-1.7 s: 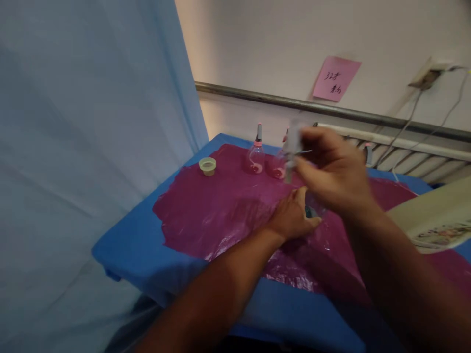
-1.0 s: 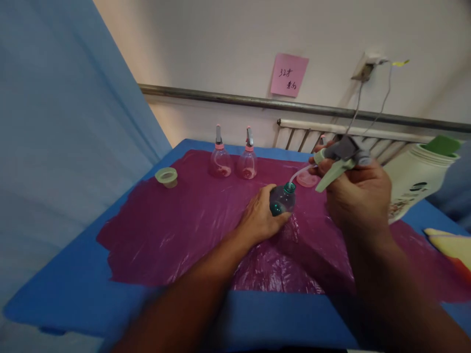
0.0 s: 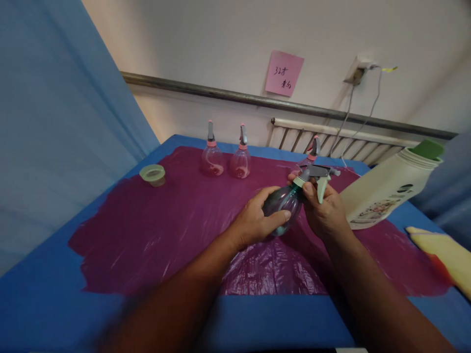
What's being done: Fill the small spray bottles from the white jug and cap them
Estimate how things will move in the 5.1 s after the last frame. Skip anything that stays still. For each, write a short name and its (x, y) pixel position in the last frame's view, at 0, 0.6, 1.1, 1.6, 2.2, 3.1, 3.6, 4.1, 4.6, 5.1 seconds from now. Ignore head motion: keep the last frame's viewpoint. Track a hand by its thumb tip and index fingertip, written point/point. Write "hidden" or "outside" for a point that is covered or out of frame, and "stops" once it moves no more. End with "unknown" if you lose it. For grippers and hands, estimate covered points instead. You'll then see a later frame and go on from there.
teal spray bottle: (283, 206) (285, 210) (285, 209) (284, 210) (283, 209) (282, 208) (283, 211) (282, 208) (283, 203) (272, 171)
gray spray head with green trigger: (314, 176) (306, 179) (300, 175) (300, 173) (298, 173) (297, 175) (301, 176) (297, 175) (304, 173) (287, 142)
left hand: (289, 215)/(284, 191) (290, 223)/(291, 184) (289, 220)/(293, 183) (288, 220)/(291, 184) (287, 221)/(291, 185) (284, 217)/(288, 186) (286, 221)/(291, 188) (284, 218)/(288, 185) (284, 215)/(280, 179) (271, 209)/(269, 197)
right hand: (303, 183)/(298, 180) (294, 189)/(300, 181) (302, 186)/(301, 173) (302, 185)/(300, 176) (295, 187)/(296, 180) (299, 187)/(296, 173) (293, 188)/(297, 179) (295, 189)/(298, 173) (297, 186)/(300, 183) (281, 150)/(286, 149)

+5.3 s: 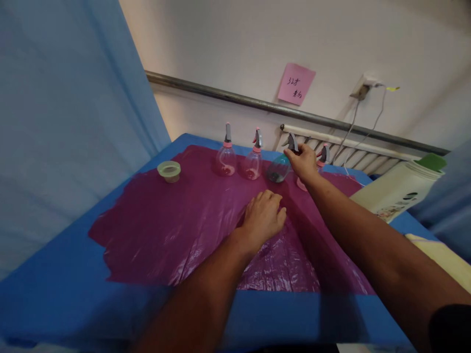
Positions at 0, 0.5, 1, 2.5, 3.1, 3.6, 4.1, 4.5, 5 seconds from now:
pink spray bottle: (303, 182) (303, 182) (308, 179) (296, 208) (295, 210) (294, 207) (298, 211) (299, 214) (299, 214)
gray spray head with pink trigger: (322, 155) (322, 155) (324, 155) (303, 182) (303, 188) (310, 193) (307, 192) stops
left hand: (283, 209)/(281, 203) (284, 211)/(282, 207) (284, 211)/(282, 206) (299, 221)/(296, 195) (302, 220)/(306, 198) (304, 221)/(300, 198) (309, 212)/(303, 189) (303, 200)/(307, 190) (302, 199)/(306, 191)
right hand: (284, 150)/(288, 150) (309, 150)/(317, 141) (315, 164)/(319, 160) (299, 198)/(310, 177) (298, 199)/(317, 175) (301, 202)/(318, 177) (303, 199)/(316, 177) (303, 200)/(319, 173) (300, 199)/(319, 174)

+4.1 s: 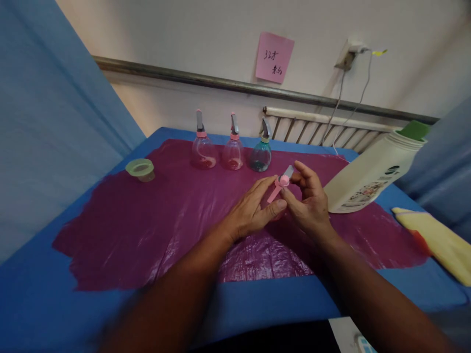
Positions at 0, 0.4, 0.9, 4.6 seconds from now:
pink spray bottle: (274, 201) (273, 205) (274, 205) (265, 195)
gray spray head with pink trigger: (284, 180) (282, 178) (282, 177) (238, 223)
white jug with green spout: (372, 172) (372, 172) (372, 172) (340, 173)
left hand: (286, 202)/(282, 178) (277, 189)/(285, 178) (277, 188)/(284, 179) (275, 204)/(262, 180)
right hand: (280, 188)/(294, 163) (280, 189)/(296, 158) (277, 188)/(297, 159) (367, 170)/(359, 174)

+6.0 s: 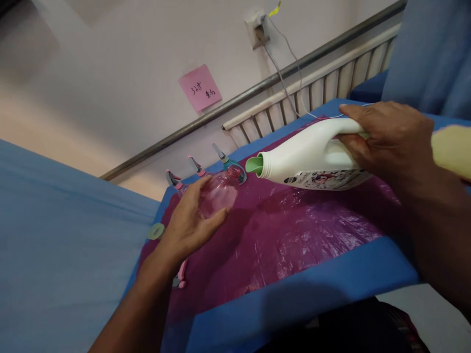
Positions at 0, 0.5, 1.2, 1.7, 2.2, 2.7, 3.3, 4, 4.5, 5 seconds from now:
white jug with green spout: (316, 157) (313, 159) (309, 159) stops
left hand: (227, 208)/(213, 177) (225, 209)/(215, 177) (221, 206)/(217, 175) (218, 206)/(218, 173) (215, 205)/(220, 172) (215, 206)/(221, 172) (213, 203)/(219, 172) stops
right hand: (337, 133)/(340, 110) (331, 136)/(334, 112) (323, 136)/(321, 116) (320, 137)/(316, 119) stops

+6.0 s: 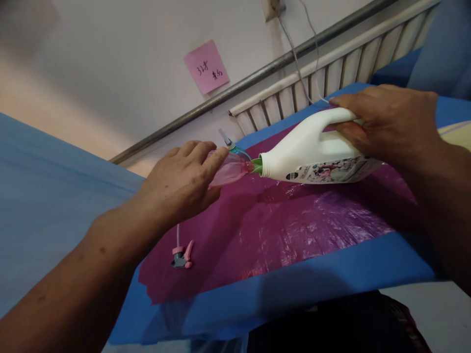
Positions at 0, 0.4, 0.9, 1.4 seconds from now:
pink spray bottle: (229, 169) (230, 167) (232, 161) (233, 156)
left hand: (215, 183)/(229, 153) (214, 182)/(231, 152) (217, 177)/(237, 151) (217, 170)/(246, 148)

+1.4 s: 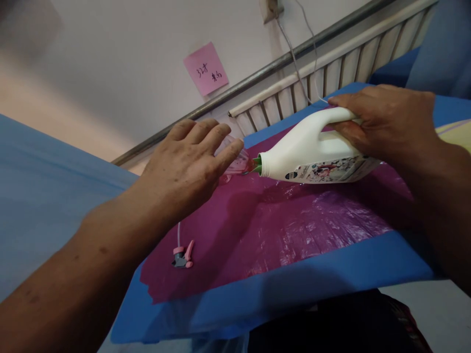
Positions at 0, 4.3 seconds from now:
pink spray bottle: (231, 157) (248, 194)
gray spray head with pink trigger: (182, 257) (214, 186)
white jug with green spout: (318, 149) (318, 137)
left hand: (216, 171)/(245, 149) (257, 207)/(240, 186)
right hand: (333, 121)/(331, 100) (220, 193)/(221, 174)

